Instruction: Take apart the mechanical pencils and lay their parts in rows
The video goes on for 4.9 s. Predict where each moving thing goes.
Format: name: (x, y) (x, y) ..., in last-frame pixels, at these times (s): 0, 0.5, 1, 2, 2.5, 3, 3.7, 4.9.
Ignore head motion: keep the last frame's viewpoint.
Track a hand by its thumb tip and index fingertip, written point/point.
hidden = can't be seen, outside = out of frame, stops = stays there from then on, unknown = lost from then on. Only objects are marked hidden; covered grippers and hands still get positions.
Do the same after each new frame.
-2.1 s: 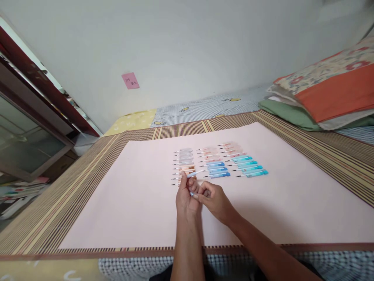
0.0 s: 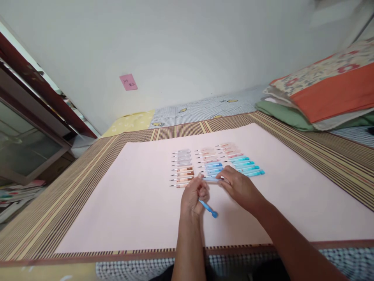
blue pencil barrel with rounded end: (208, 208) (200, 203) (202, 204) (205, 205) (211, 209) (205, 209) (203, 203) (202, 202)
white inner pencil tube with black tip: hidden hidden hidden (234, 179) (221, 174) (216, 183) stops
left hand: (203, 173)/(202, 178) (192, 174)/(192, 177) (193, 173)/(192, 177) (198, 175)/(199, 176) (211, 177)/(208, 183) (205, 176)/(198, 183) (195, 173)/(194, 179) (194, 174)/(194, 178)
right hand: (221, 180)/(218, 181) (227, 179)/(223, 181) (227, 178)/(224, 179) (237, 157)/(226, 165) (228, 163)/(221, 166) (226, 180)/(225, 185) (225, 180)/(224, 185) (233, 181)/(233, 184)

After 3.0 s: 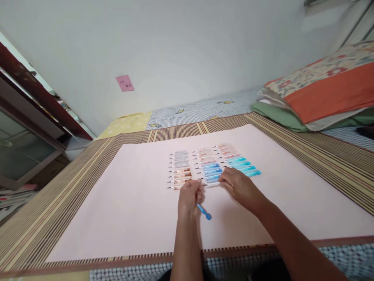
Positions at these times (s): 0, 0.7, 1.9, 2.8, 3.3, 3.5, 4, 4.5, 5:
blue pencil barrel with rounded end: (203, 211) (201, 204) (200, 204) (200, 204) (200, 200) (204, 192) (222, 184) (219, 184) (218, 183)
left hand: (203, 177)/(196, 185) (192, 175)/(191, 181) (192, 176)/(191, 179) (192, 175)/(191, 179) (183, 171)/(190, 176) (181, 170)/(190, 174) (185, 174)/(190, 175) stops
right hand: (223, 181)/(222, 186) (223, 181)/(222, 186) (230, 181)/(231, 185) (235, 178)/(234, 184) (203, 204)/(205, 205) (208, 197)/(207, 196) (228, 184)/(223, 185) (225, 183)/(221, 185) (226, 182)/(220, 184)

